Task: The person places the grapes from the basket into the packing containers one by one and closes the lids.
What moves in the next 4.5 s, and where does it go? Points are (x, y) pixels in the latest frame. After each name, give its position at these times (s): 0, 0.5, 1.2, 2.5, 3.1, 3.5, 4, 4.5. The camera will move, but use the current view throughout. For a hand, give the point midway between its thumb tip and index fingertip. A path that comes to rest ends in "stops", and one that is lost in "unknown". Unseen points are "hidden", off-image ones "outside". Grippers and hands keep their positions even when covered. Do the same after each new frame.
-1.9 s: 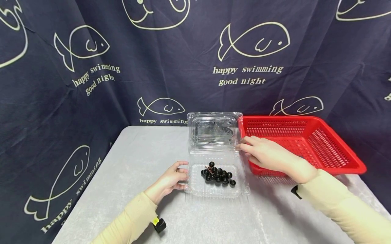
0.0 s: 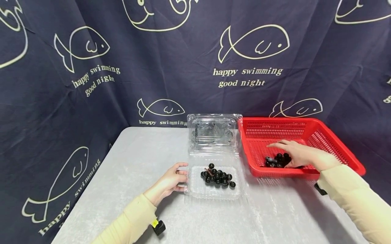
large bunch of dark blue grapes: (280, 161) (279, 161) (277, 162) (277, 161) (277, 159) (276, 156) (275, 150) (270, 145)
right hand: (281, 158) (284, 161) (281, 164) (283, 164) (284, 160) (285, 156) (286, 148) (281, 144)

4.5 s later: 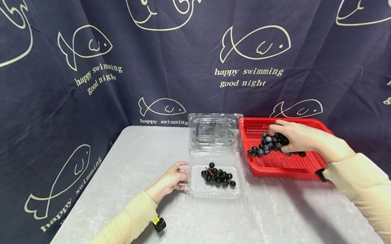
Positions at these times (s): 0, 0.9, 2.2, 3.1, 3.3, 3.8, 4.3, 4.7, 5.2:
large bunch of dark blue grapes: (271, 144) (258, 139) (231, 151) (218, 165) (216, 167) (212, 171) (210, 172) (209, 173) (205, 176)
right hand: (281, 144) (269, 138) (242, 150) (229, 163) (226, 165) (223, 170) (220, 172) (216, 173) (212, 175)

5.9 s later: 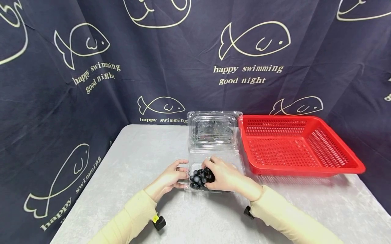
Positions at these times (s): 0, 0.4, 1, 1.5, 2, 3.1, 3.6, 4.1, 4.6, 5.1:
left hand: (192, 170) (191, 171) (189, 171) (187, 172) (187, 172) (183, 163) (183, 150) (184, 140) (185, 132) (188, 127)
right hand: (208, 179) (208, 179) (220, 172) (238, 172) (250, 178) (251, 184) (247, 183) stops

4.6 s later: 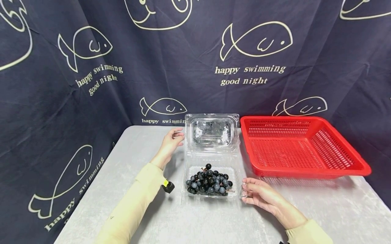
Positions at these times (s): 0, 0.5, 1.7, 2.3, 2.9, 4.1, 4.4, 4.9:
left hand: (187, 133) (190, 128) (190, 117) (191, 116) (189, 117) (189, 123) (188, 126) (186, 132)

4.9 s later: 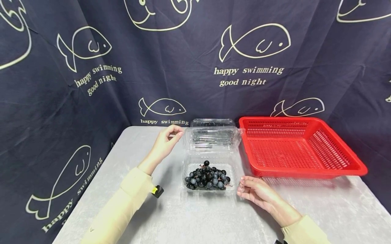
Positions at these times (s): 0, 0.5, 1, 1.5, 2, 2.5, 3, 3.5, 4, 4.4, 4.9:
left hand: (186, 132) (186, 139) (189, 143) (191, 147) (195, 153) (199, 160) (202, 165) (202, 170) (203, 178) (202, 183) (203, 186)

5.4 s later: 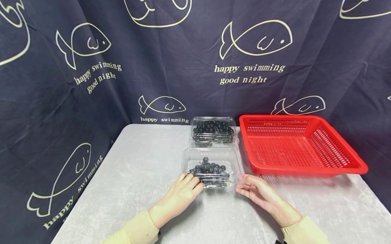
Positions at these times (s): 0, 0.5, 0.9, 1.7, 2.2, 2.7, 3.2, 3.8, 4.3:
left hand: (203, 188) (203, 189) (202, 189) (189, 176) (183, 175) (184, 178) (186, 182) stops

